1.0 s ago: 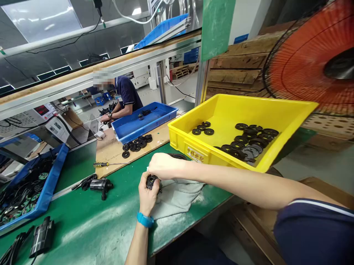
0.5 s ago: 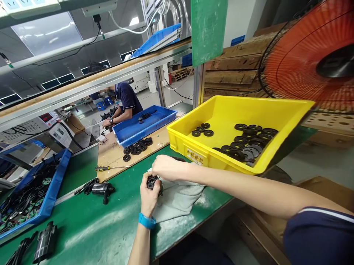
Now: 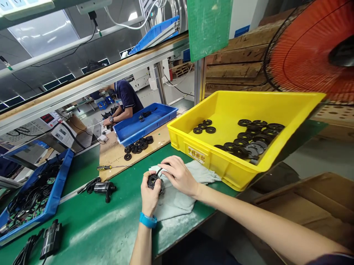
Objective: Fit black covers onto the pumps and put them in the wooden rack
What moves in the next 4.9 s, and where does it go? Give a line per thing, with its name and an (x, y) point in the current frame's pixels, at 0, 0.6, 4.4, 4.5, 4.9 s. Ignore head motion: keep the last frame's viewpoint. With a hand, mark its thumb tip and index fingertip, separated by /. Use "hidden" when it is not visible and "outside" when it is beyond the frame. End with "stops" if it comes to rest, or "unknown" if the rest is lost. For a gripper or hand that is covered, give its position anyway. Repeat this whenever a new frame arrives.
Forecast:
left hand: (158, 179)/(155, 173) (158, 179)/(155, 174) (190, 172)/(187, 125) (188, 188)/(186, 150) (149, 156)/(143, 146)
right hand: (163, 171)/(157, 168) (156, 177)/(154, 176) (150, 196)/(146, 183) (148, 196)/(143, 184) (148, 197)/(148, 183)

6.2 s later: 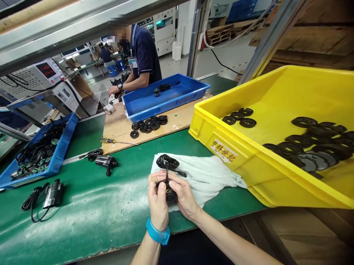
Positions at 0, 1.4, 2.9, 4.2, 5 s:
black pump with cover and cord: (168, 191) (167, 192) (166, 190) (163, 180) (145, 172)
left hand: (162, 182)/(166, 179) (162, 186)/(165, 177) (169, 191)/(167, 176) (168, 181)/(160, 163) (139, 162)/(149, 160)
right hand: (167, 180)/(159, 175) (168, 186)/(158, 175) (169, 187)/(161, 173) (163, 164)/(156, 164) (157, 163)/(151, 159)

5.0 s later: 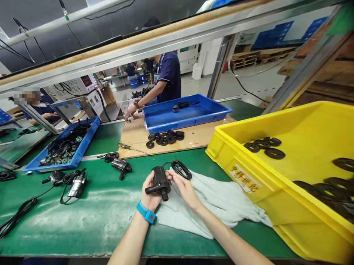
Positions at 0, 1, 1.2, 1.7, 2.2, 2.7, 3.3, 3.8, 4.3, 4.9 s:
black pump with cover and cord: (160, 182) (159, 188) (160, 192) (175, 201) (175, 197) (170, 194) (171, 194) (163, 191) (165, 188) (191, 176)
left hand: (155, 171)/(164, 171) (157, 174)/(168, 180) (158, 177)/(171, 184) (185, 206)/(178, 183) (176, 188)/(178, 181) (167, 183)/(171, 180) (169, 188)/(171, 182) (161, 184)/(161, 179) (149, 174)/(150, 172) (117, 158)/(118, 161)
right hand: (173, 175)/(166, 170) (178, 171)/(167, 172) (178, 175)/(170, 175) (182, 183)/(173, 172) (181, 180)/(165, 172) (171, 184)/(161, 175) (172, 185)/(163, 178) (169, 187)/(165, 174) (156, 187)/(161, 181) (184, 172)/(185, 167)

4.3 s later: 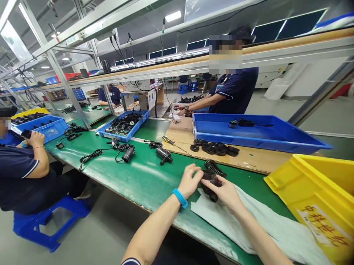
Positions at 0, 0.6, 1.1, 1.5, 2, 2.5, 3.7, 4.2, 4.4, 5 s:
black pump with cover and cord: (210, 184) (254, 179) outside outside outside hidden hidden hidden (221, 173) (221, 175)
black pump with cord: (164, 155) (165, 157) (180, 158) (180, 159) (226, 162) (220, 165) hidden (217, 163) stops
left hand: (198, 165)/(197, 166) (164, 146)/(163, 148) (180, 150)/(171, 151) (181, 149)/(171, 146) (230, 169)/(246, 155) (224, 172)/(235, 159) (270, 182)/(246, 162) (254, 178)/(251, 170) (217, 175)/(218, 167) (212, 175)/(213, 168)
right hand: (202, 179)/(205, 178) (250, 171)/(246, 171) (349, 214)/(326, 208) outside unknown

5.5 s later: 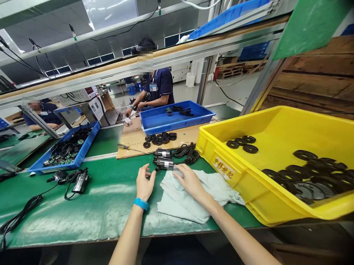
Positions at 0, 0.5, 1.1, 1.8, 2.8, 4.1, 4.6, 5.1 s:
black pump with cord: (81, 183) (81, 183) (107, 185) (172, 185) (174, 183) (171, 185) (175, 183) (179, 184)
left hand: (152, 172)/(149, 166) (92, 191)/(88, 188) (108, 192)/(105, 182) (160, 194)/(159, 182) (176, 193)/(173, 170) (178, 188)/(167, 176) (180, 189)/(176, 174) (184, 192)/(182, 175)
right hand: (174, 173)/(172, 167) (171, 201)/(169, 189) (161, 200)/(154, 187) (166, 193)/(167, 175) (174, 194)/(169, 175) (195, 180)/(187, 171) (184, 175)/(183, 178) (189, 176)/(194, 184)

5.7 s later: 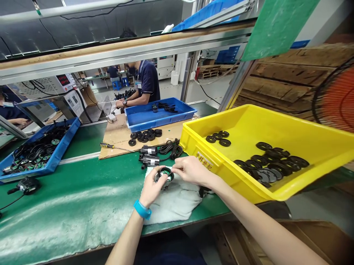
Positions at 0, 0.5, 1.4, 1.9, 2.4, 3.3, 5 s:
black pump with cord: (164, 177) (161, 178) (160, 178) (157, 178) (158, 179) (157, 177) (158, 180)
round black slotted cover: (132, 143) (132, 143) (132, 143) (132, 143) (132, 143) (155, 172) (157, 174)
left hand: (167, 176)/(167, 168) (164, 173)/(167, 169) (164, 173)/(164, 168) (152, 160)/(161, 163) (133, 146)/(131, 145) (160, 178)/(155, 162) (182, 186)/(143, 144)
right hand: (171, 169)/(175, 175) (166, 168)/(168, 172) (164, 165)/(166, 169) stops

